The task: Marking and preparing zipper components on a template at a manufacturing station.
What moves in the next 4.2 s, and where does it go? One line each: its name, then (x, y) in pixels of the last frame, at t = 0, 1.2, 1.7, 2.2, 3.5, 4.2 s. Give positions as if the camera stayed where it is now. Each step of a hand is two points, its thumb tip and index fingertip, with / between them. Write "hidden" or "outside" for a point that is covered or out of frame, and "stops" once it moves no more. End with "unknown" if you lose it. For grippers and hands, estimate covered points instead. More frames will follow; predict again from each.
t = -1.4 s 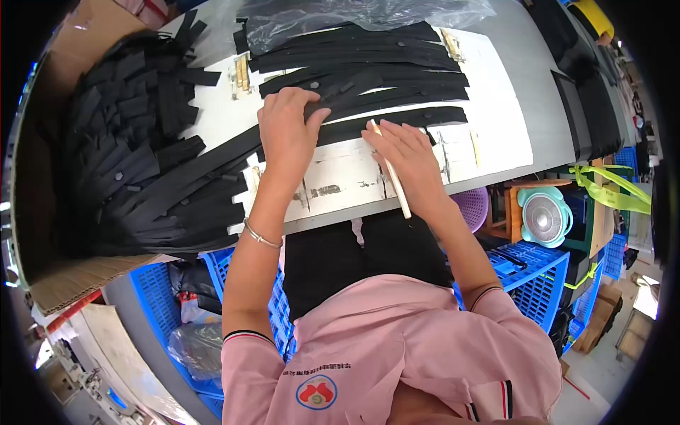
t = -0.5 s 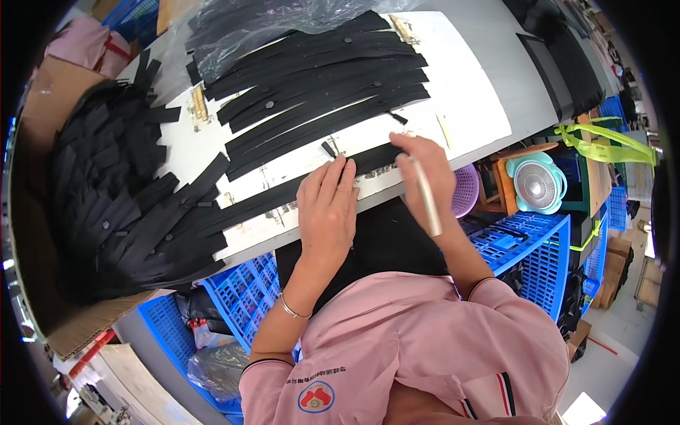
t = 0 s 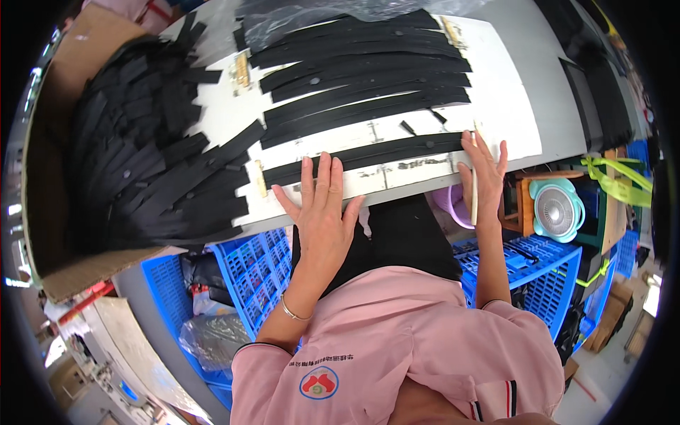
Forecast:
white marking pencil: (474, 178) (352, 152) (349, 154) (427, 135) (453, 139) (480, 127)
left hand: (358, 199)/(335, 163) (334, 202)/(301, 171) (333, 203)/(301, 172) unknown
right hand: (461, 162)/(462, 141) (312, 157)/(313, 158) (316, 165)/(320, 171) (393, 129)/(389, 137) (416, 142)/(412, 154) (451, 121)/(444, 131)

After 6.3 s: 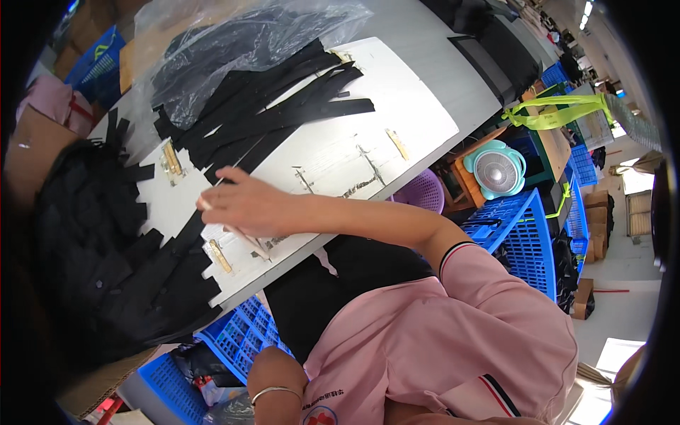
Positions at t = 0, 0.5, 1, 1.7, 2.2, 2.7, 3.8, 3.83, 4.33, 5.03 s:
white marking pencil: (236, 227) (278, 210) (381, 187) (418, 179) (328, 192) (293, 202) (354, 164) (355, 163) (351, 168) (377, 158)
black zipper: (159, 271) (193, 245) (287, 211) (310, 196) (305, 200) (317, 194) (311, 198) stops
right hand: (223, 220)/(214, 213) (269, 208)/(261, 198) (372, 176)/(376, 162) (402, 164)/(402, 154) (296, 199)/(288, 198) (260, 220)/(262, 218) (322, 170)/(323, 175) (322, 170)/(324, 175) (316, 172)/(318, 178) (349, 167)/(347, 179)

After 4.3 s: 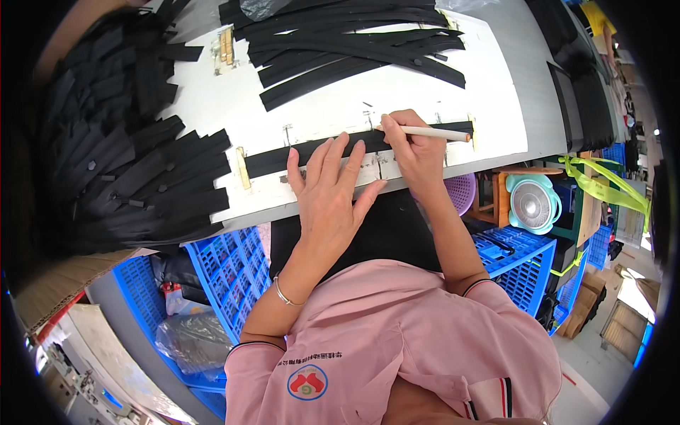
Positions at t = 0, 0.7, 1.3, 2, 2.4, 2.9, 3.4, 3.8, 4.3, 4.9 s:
white marking pencil: (423, 132) (456, 135) (479, 126) (473, 125) (486, 130) (440, 114) (227, 164) (315, 142) (432, 169) (463, 172)
black zipper: (363, 141) (365, 140) (366, 141) (358, 142) (360, 141) (346, 94) (355, 66) stops
black zipper: hidden hidden hidden hidden hidden hidden (143, 175) (201, 158) (329, 144) (365, 140)
left hand: (379, 184)/(358, 149) (367, 182)/(357, 149) (403, 163)/(399, 138) (426, 142)/(427, 134) (439, 170)/(444, 149) (455, 397)/(458, 378) (292, 293)/(309, 300) (236, 187)/(229, 164) (340, 187)/(330, 148) (340, 193)/(326, 152)
right hand: (385, 119)/(383, 125) (424, 129)/(416, 140) (452, 115)/(445, 121) (447, 122)/(444, 131) (459, 122)/(451, 131) (406, 107)/(426, 96) (221, 160)/(218, 158) (307, 134)/(297, 127) (423, 153)/(428, 145) (455, 153)/(462, 141)

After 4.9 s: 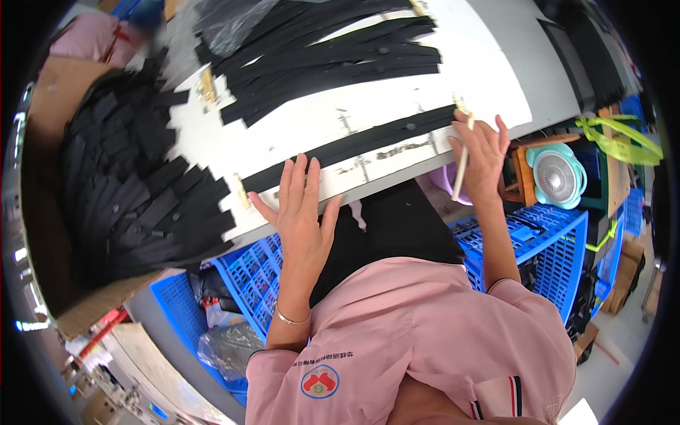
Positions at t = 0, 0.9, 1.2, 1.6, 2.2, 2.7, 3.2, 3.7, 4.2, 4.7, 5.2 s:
white marking pencil: (463, 157) (338, 141) (332, 145) (330, 148) (383, 128) (402, 118) (400, 120) (410, 122) (468, 102) (462, 104) (459, 106)
left hand: (337, 199)/(315, 163) (318, 205)/(280, 177) (318, 206)/(280, 178) (318, 205)/(280, 178) (316, 208)/(279, 179) (319, 204)/(283, 175) (349, 155)/(345, 149) (347, 158)/(343, 151) (345, 156)/(342, 148) (414, 131)/(412, 124) (415, 132)/(412, 125)
right hand: (452, 138)/(456, 125) (297, 154)/(295, 153) (294, 160)/(294, 156) (296, 164)/(297, 166) (341, 131)/(337, 141) (363, 122)/(365, 128) (361, 131)/(367, 139) (371, 136)/(373, 146) (438, 99)/(432, 110) (430, 103)/(424, 109) (429, 110)/(432, 120)

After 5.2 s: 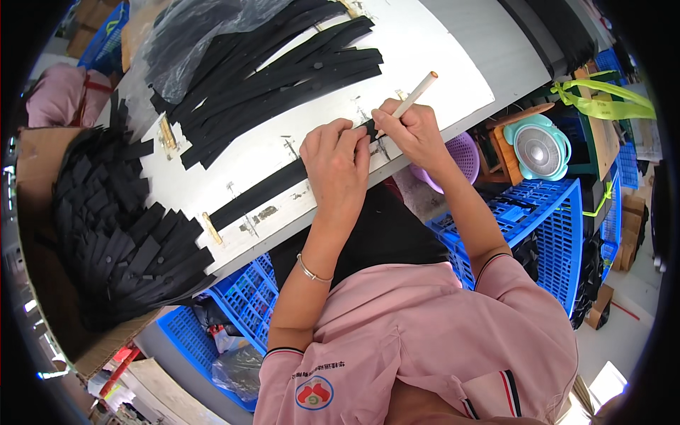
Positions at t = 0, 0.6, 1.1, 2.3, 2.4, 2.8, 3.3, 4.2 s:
white marking pencil: (407, 103) (438, 98) (429, 98) (430, 150) (432, 149) (432, 141) (281, 167) (290, 171)
black zipper: (302, 168) (292, 143) (285, 123) stops
left hand: (365, 140)/(361, 134) (342, 151)/(325, 123) (211, 233)/(207, 211) (291, 212)/(266, 188) (279, 219)/(253, 198) (266, 228)/(239, 210) stops
right hand: (375, 115)/(382, 124) (406, 98)/(398, 109) (396, 96)/(389, 106) (415, 133)/(411, 114) (416, 132)/(411, 115) (397, 122)/(387, 97) (250, 187)/(253, 186) (261, 196)/(264, 203)

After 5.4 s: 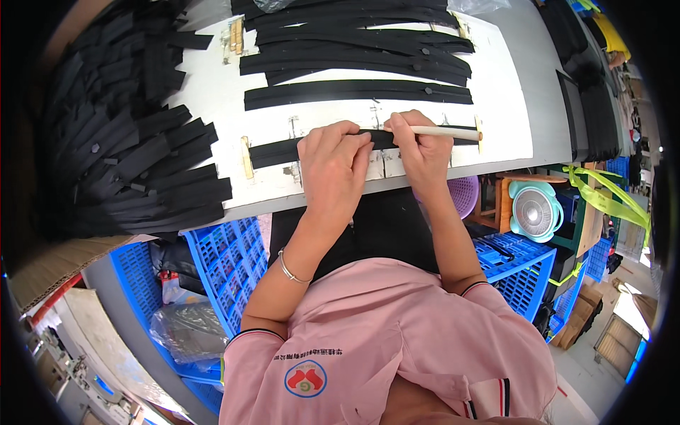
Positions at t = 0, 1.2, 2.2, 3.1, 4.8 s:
white marking pencil: (433, 132) (492, 127) (478, 124) (495, 118) (409, 178)
black zipper: (370, 139) (378, 137) (369, 139) (364, 91) (371, 93)
left hand: (366, 147)/(366, 139) (366, 145)/(367, 136) (429, 139)/(430, 132) (386, 123)/(387, 95) (392, 139)/(394, 130)
right hand: (395, 118)/(387, 126) (468, 114)/(455, 122) (452, 120)/(445, 132) (471, 105)/(459, 115) (400, 157)/(406, 135)

